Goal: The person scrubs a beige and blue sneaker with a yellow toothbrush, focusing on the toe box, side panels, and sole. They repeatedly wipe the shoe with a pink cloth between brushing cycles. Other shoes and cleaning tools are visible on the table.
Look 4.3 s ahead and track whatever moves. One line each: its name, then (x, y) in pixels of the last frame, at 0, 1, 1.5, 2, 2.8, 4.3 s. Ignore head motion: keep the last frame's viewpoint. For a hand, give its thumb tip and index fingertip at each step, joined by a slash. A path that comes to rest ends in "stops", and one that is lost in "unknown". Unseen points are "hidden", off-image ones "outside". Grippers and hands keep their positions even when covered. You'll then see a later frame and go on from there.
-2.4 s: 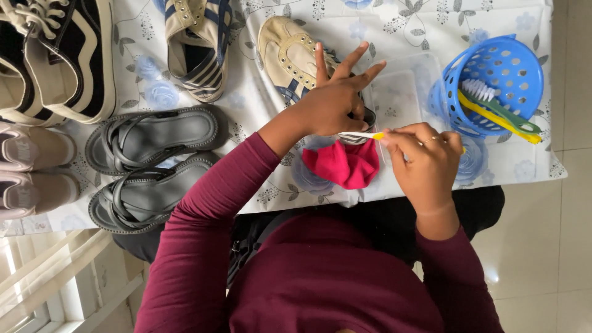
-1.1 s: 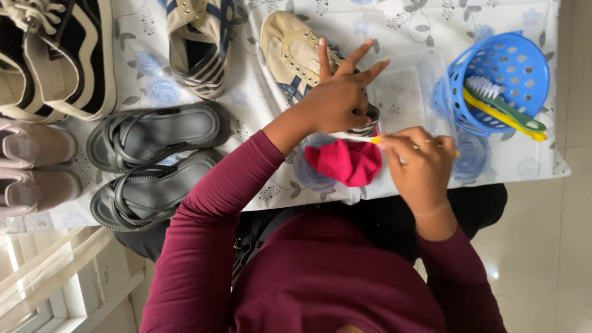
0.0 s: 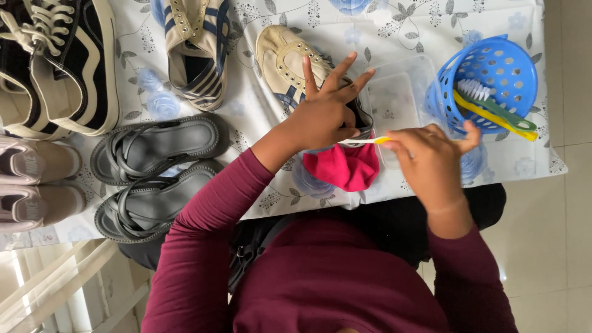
yellow and white toothbrush: (394, 140) (393, 143) (394, 144) (391, 145) (388, 145) (418, 145)
left hand: (359, 133)/(345, 139) (351, 130)/(330, 135) (353, 131)/(335, 138) (352, 129)/(335, 137) (352, 131)/(336, 138) (355, 161)/(367, 128)
right hand: (388, 140)/(386, 139) (376, 139)/(381, 125) (379, 141)/(387, 121) (374, 143)/(384, 124) (373, 145)/(382, 125) (424, 156)/(415, 137)

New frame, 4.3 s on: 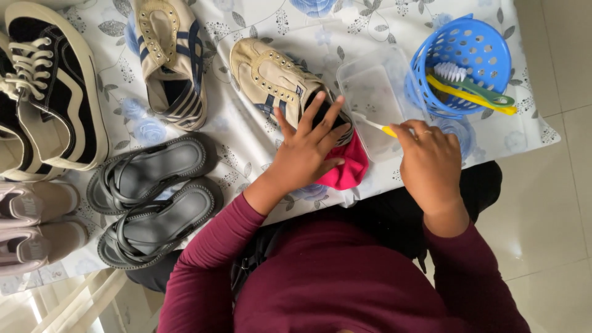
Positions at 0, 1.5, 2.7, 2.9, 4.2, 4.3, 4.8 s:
yellow and white toothbrush: (400, 136) (395, 121) stops
pink cloth: (346, 166) (309, 155) (315, 152) (314, 151) (323, 157) stops
left hand: (341, 160)/(346, 126) (308, 135)/(302, 133) (312, 152)/(302, 135) (310, 151)/(301, 133) (308, 133)/(305, 136) (308, 131)/(304, 138) (303, 157)/(310, 131)
right hand: (408, 145)/(396, 128) (316, 139)/(316, 133) (329, 139)/(321, 141) (330, 139)/(324, 141) (334, 138)/(326, 142) (334, 139)/(325, 143) (343, 154)/(332, 155)

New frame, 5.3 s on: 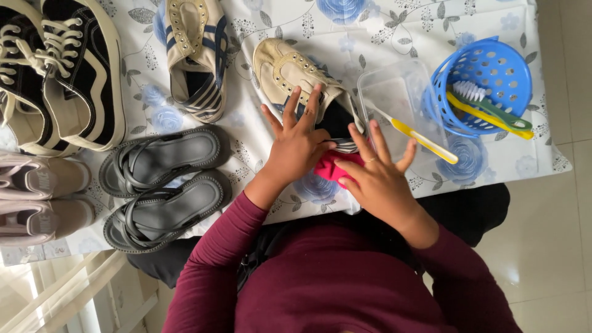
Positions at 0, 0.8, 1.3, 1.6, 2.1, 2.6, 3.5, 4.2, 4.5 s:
yellow and white toothbrush: (412, 133) (415, 131) (404, 150) (415, 141) (399, 152) (404, 149) (402, 151) (379, 172) (371, 172)
pink cloth: (334, 166) (356, 167) stops
left hand: (337, 146)/(328, 141) (385, 171)/(372, 118) (384, 173)/(373, 118) (386, 172)/(374, 118) (387, 172)/(372, 120) (368, 148)/(349, 116) (343, 141)/(337, 142) (328, 145)/(318, 154) (324, 146)/(314, 157)
right hand: (341, 177)/(339, 162) (422, 146)/(417, 127) (411, 171)/(403, 146) (422, 164)/(416, 134) (409, 175)/(398, 142) (410, 169)/(402, 138) (403, 169)/(397, 136) (385, 192)/(379, 163) (377, 191)/(368, 163)

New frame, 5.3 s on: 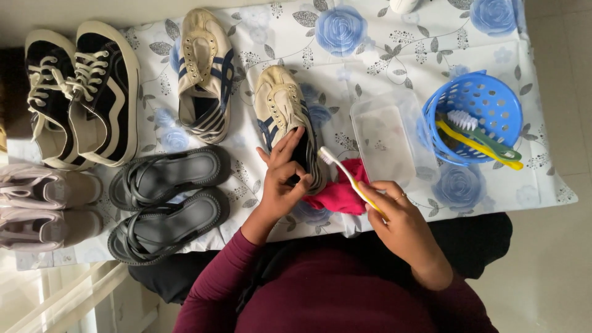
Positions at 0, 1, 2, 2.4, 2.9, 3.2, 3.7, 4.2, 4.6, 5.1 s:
beige and blue sneaker: (288, 127) (290, 123) (296, 122) (301, 118) (296, 124) (293, 125) (285, 132) (297, 130) stops
yellow and white toothbrush: (361, 191) (354, 194) (356, 187) (360, 182) (337, 166) (339, 166) (336, 170) (340, 168) (339, 173) (362, 191)
left hand: (310, 174)/(307, 182) (308, 171)/(301, 173) (302, 178)/(301, 186) (304, 175)/(303, 184) (307, 181)/(311, 184) (300, 194)/(301, 194) (317, 203)/(308, 201) (325, 203)/(313, 202) (303, 191)/(296, 177) (291, 169)/(309, 150)
right hand: (373, 209)/(358, 185) (372, 210)/(353, 190) (372, 206)/(356, 183) (365, 203)/(360, 179) (333, 181)/(338, 163) (335, 182)/(339, 163) (333, 188)/(336, 170) (339, 185)/(341, 167) (335, 189)/(341, 170) (373, 203)/(363, 184)

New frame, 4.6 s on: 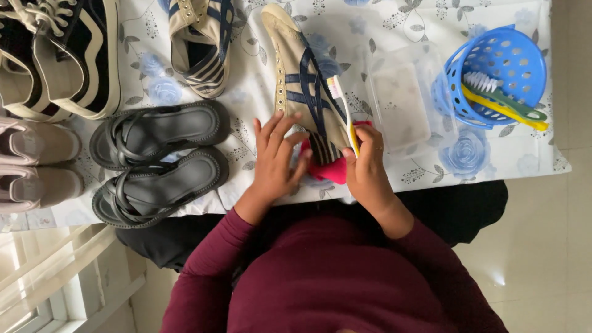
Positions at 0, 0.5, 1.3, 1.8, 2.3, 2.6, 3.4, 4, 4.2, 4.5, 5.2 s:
yellow and white toothbrush: (352, 132) (376, 152) (370, 149) (370, 146) (378, 146) (382, 139) (385, 147) (389, 148) (388, 154) (391, 147) (382, 147)
left hand: (313, 150)/(307, 134) (299, 127)/(322, 105) (309, 117)/(325, 98) (313, 116)/(326, 97) (302, 142)/(327, 98) (312, 150)/(326, 97) (312, 158)/(326, 97) (322, 144)/(334, 94) (323, 143)/(335, 93) (324, 140)/(334, 94) (318, 117)/(326, 96)
right hand: (346, 149)/(354, 129) (386, 165)/(378, 143) (400, 134)/(364, 141) (391, 135)/(362, 139) (405, 138)/(373, 139) (406, 133)/(376, 136) (408, 144)/(378, 143) (415, 143)/(387, 144) (418, 150)/(385, 148) (423, 147)/(388, 144) (404, 138)/(375, 143)

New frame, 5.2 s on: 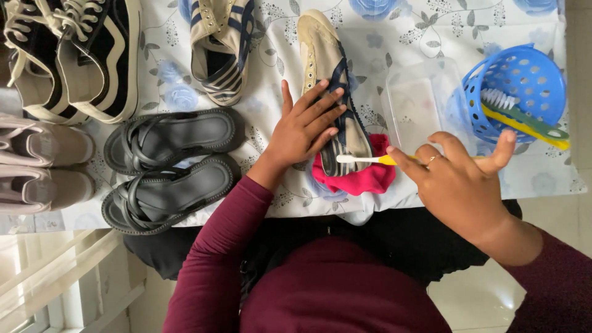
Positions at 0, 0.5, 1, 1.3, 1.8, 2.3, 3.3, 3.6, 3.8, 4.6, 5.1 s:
left hand: (336, 128)/(344, 108) (334, 126)/(345, 106) (336, 129)/(345, 103) (337, 130)/(345, 103) (340, 132)/(347, 102) (341, 133)/(347, 101) (338, 134)/(346, 101) (334, 134)/(346, 102) (334, 140)/(346, 102) (341, 171)/(347, 102) (341, 176)/(347, 102)
right hand: (422, 152)/(392, 156) (413, 151)/(385, 152) (406, 148)/(384, 150) (423, 150)/(401, 153) (432, 162)/(407, 158) (427, 157)/(407, 157) (411, 155)/(403, 157) (412, 151)/(389, 150) (410, 147)/(390, 147) (412, 170)/(402, 162) (406, 152)/(384, 151)

